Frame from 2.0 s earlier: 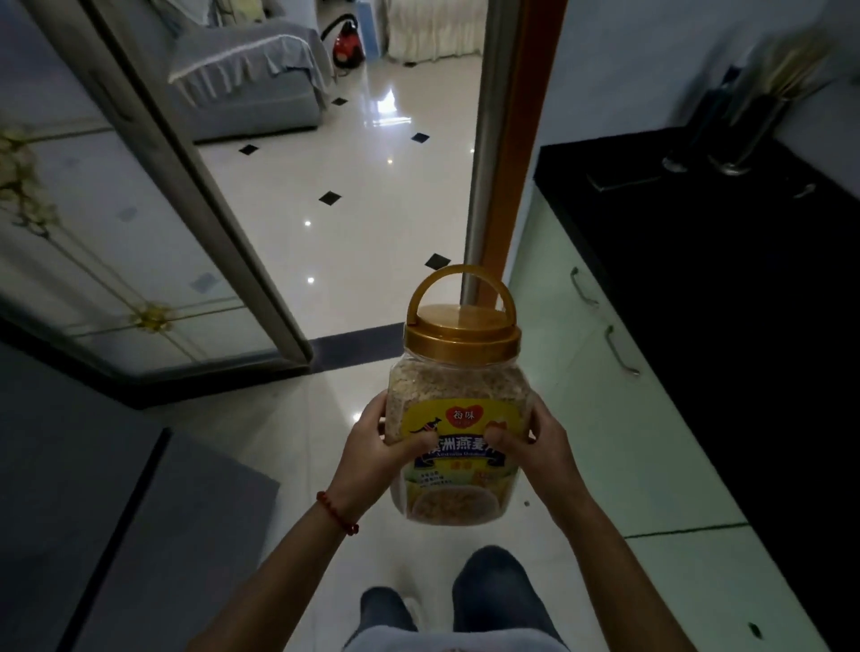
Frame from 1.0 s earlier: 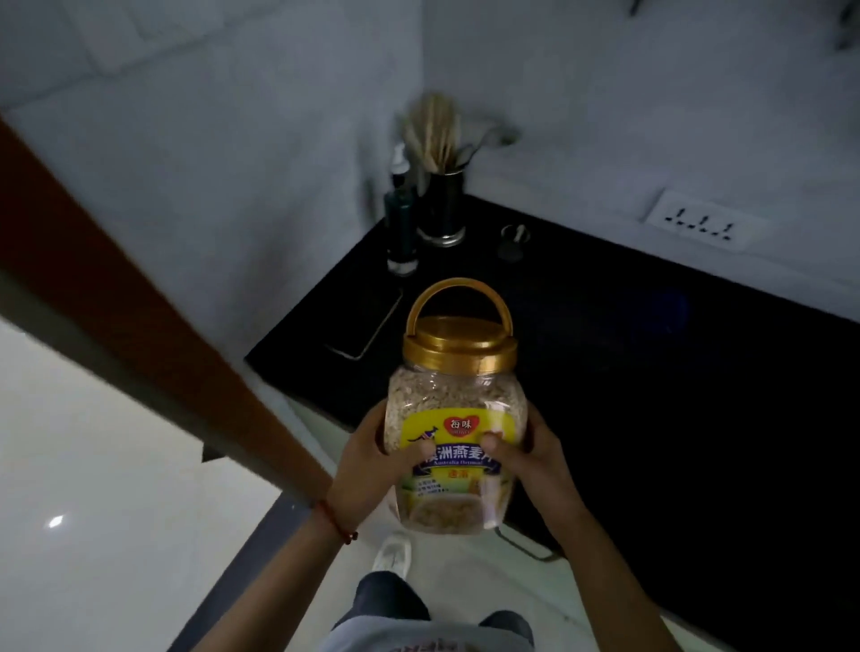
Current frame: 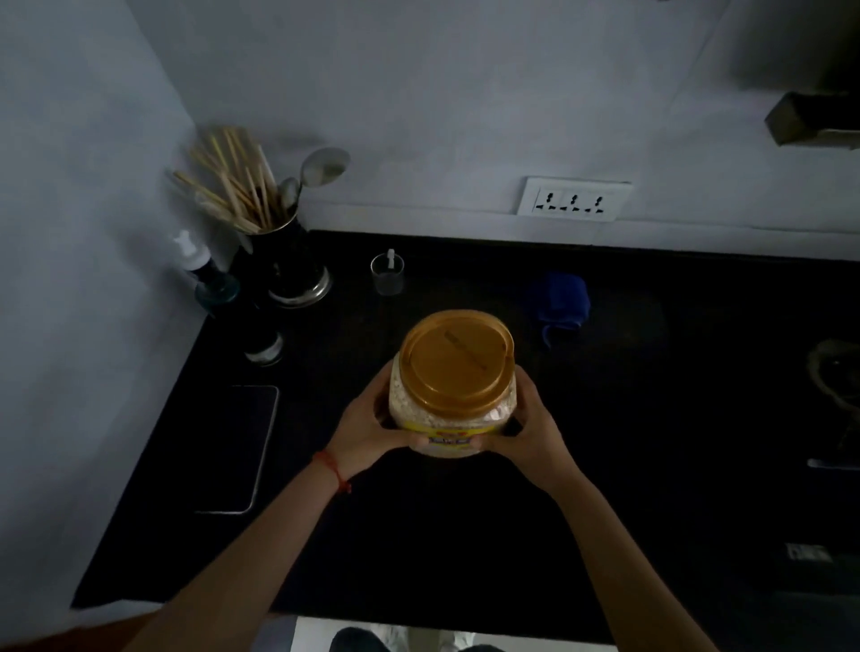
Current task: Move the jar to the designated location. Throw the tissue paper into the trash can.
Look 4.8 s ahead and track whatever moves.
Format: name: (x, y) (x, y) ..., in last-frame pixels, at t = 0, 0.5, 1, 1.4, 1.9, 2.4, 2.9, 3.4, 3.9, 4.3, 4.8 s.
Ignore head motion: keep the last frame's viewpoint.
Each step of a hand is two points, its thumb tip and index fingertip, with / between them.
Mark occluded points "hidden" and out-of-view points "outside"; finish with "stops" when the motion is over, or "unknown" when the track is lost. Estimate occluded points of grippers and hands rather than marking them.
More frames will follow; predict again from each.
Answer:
oatmeal jar with gold lid and yellow label: (454, 386) (466, 283) (463, 245) (463, 249) (463, 249) hidden hidden hidden hidden hidden hidden
left hand: (434, 442)/(413, 363) (446, 320)/(426, 282) (444, 278)/(419, 254) (440, 327)/(436, 315) (552, 493)/(557, 481) outside outside outside outside outside outside
right hand: (465, 436)/(495, 361) (475, 318)/(503, 267) (479, 279)/(499, 256) (519, 332)/(533, 321) outside/(713, 640) outside outside outside outside outside outside

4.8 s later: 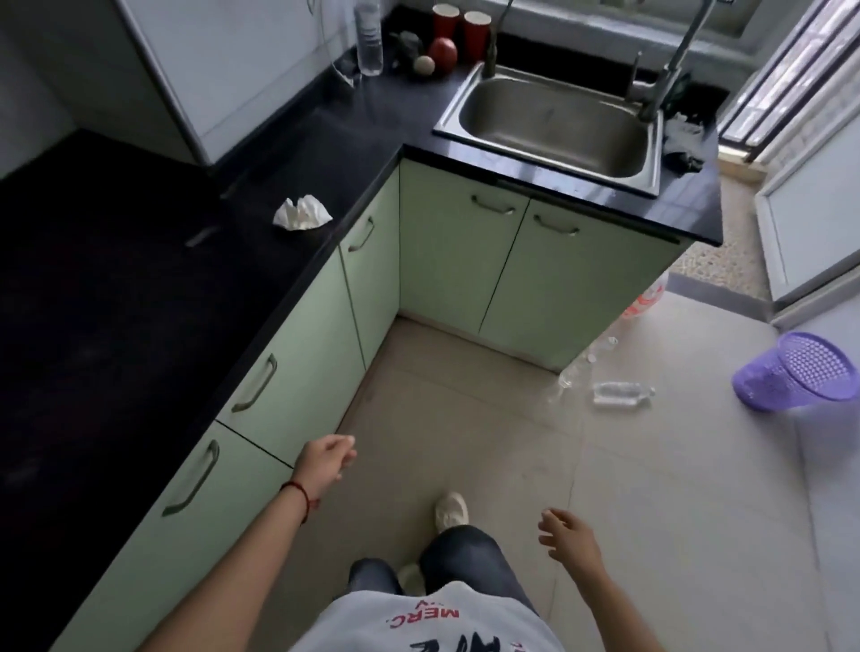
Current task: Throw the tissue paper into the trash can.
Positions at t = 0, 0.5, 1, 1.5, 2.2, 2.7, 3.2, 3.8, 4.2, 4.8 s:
crumpled white tissue: (302, 214) (302, 214) (302, 214) (311, 241) (518, 340) (698, 513) (802, 513) outside outside (824, 388)
left hand: (351, 439)/(359, 443) (322, 341)/(329, 344) (261, 306)/(245, 303) (263, 315)/(253, 315) (417, 262)/(413, 266) (636, 346)/(627, 349) (734, 339)/(721, 342) outside outside outside
right hand: (543, 514)/(538, 516) (454, 319)/(452, 324) (314, 200)/(309, 188) (315, 231)/(309, 227) (514, 310)/(516, 314) (741, 476)/(750, 479) outside outside outside outside

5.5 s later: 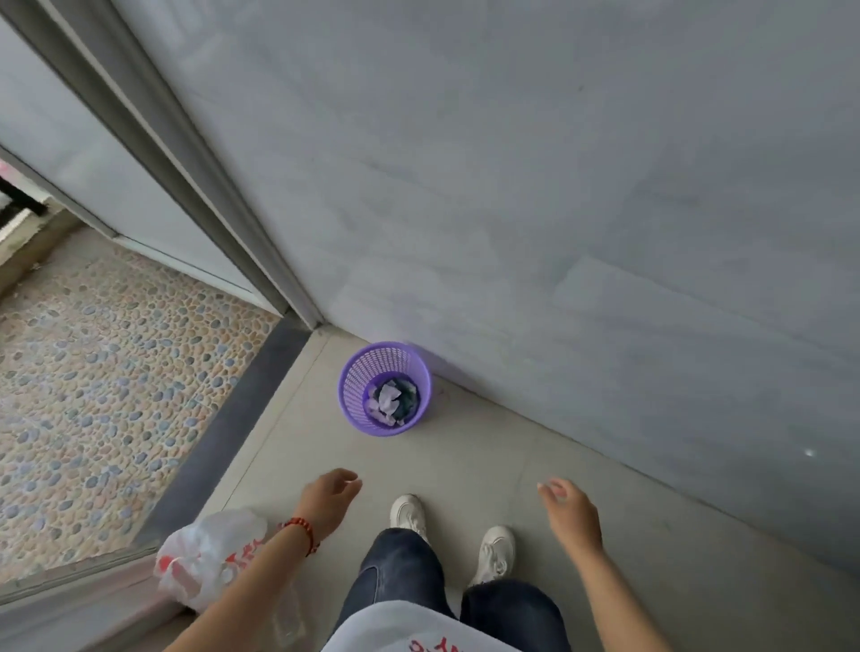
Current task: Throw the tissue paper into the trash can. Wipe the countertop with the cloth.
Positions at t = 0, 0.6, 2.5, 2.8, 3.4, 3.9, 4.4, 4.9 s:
left hand: (358, 477)/(356, 476) (654, 557)/(637, 546) outside outside unknown
right hand: (540, 485)/(547, 483) outside outside outside unknown

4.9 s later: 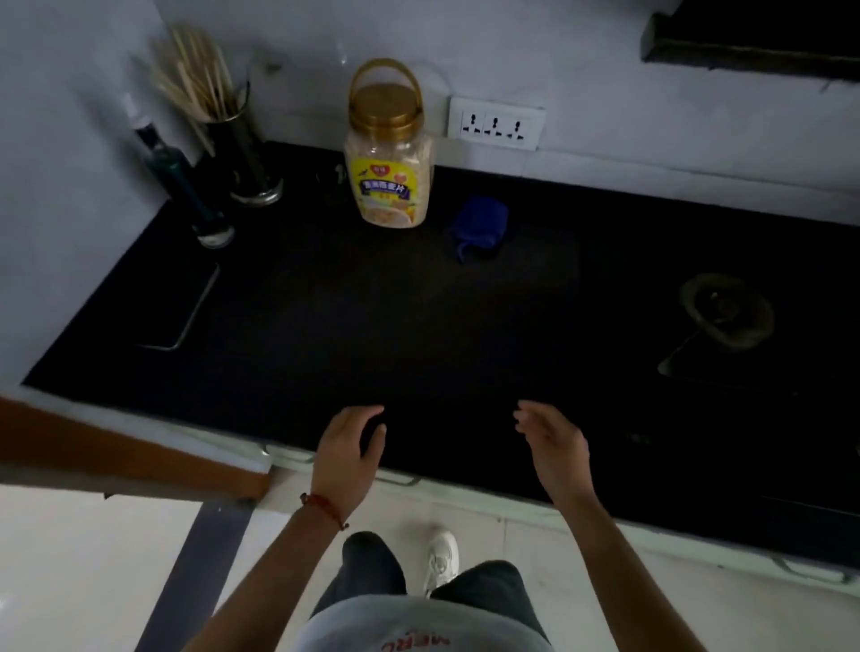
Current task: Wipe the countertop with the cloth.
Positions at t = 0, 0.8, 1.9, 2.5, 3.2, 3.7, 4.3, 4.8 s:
blue cloth: (480, 223) (477, 221) (672, 599) outside outside outside outside outside
left hand: (386, 423)/(383, 411) (392, 351)/(386, 340) (540, 442)/(537, 423) outside outside outside outside outside
right hand: (523, 416)/(515, 405) (479, 213)/(505, 222) (673, 611)/(695, 612) outside outside outside outside outside

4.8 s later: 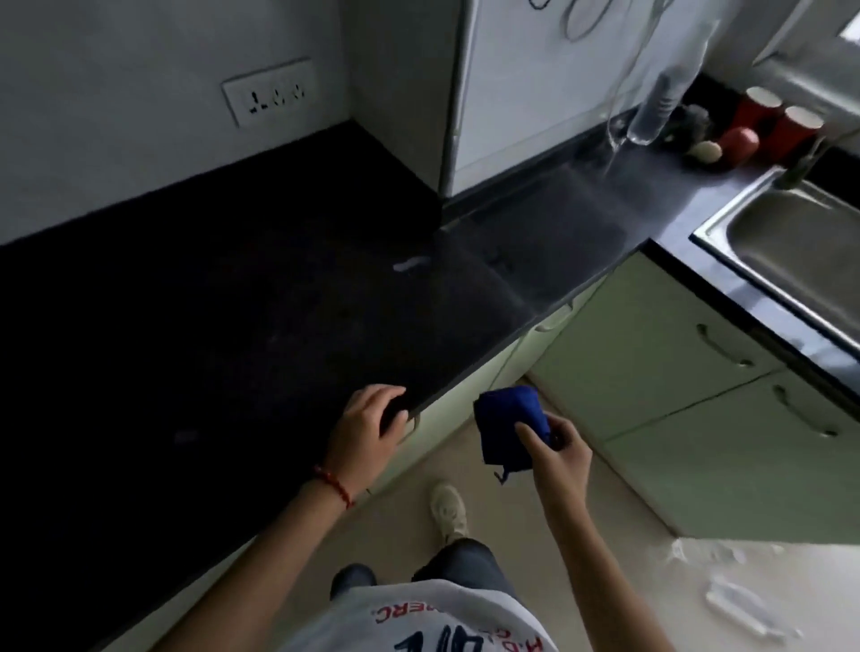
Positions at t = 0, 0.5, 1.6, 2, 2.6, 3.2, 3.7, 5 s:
blue cloth: (511, 428) (453, 302) (372, 283) (320, 353) (267, 324) (158, 410) (144, 456) outside
left hand: (407, 407)/(402, 390) (386, 383)/(368, 376) (389, 398)/(368, 372) (290, 436)/(273, 429) (273, 457)/(257, 443) (138, 548)/(114, 552) (138, 548)/(119, 550) outside
right hand: (515, 427)/(526, 414) (464, 292)/(468, 270) (383, 299)/(374, 277) (341, 372)/(320, 351) (278, 346)/(257, 318) (181, 434)/(151, 409) (178, 476)/(135, 460) outside

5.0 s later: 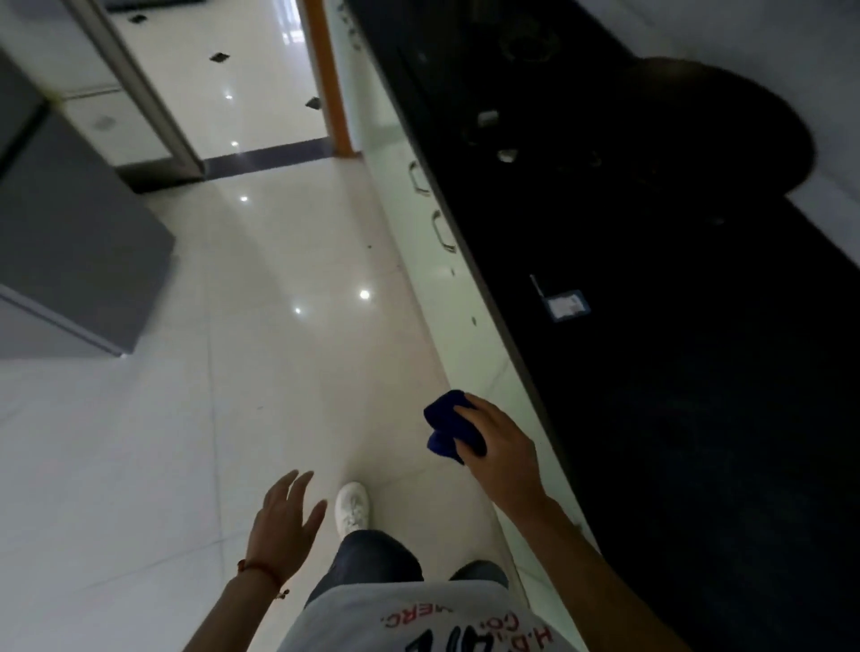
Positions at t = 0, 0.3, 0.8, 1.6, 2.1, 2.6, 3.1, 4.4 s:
blue cloth: (453, 425) (395, 399) (349, 295) (288, 145) (303, 104) (322, 6) outside outside
left hand: (322, 504)/(309, 475) (227, 460)/(218, 445) (200, 312)/(195, 309) (142, 185)/(141, 195) (202, 62)/(203, 69) (285, 6)/(290, 9) outside outside
right hand: (457, 440)/(458, 408) (394, 396)/(388, 389) (343, 284)/(346, 302) (289, 142)/(290, 140) (304, 99)/(304, 104) (322, 2)/(323, 6) outside outside

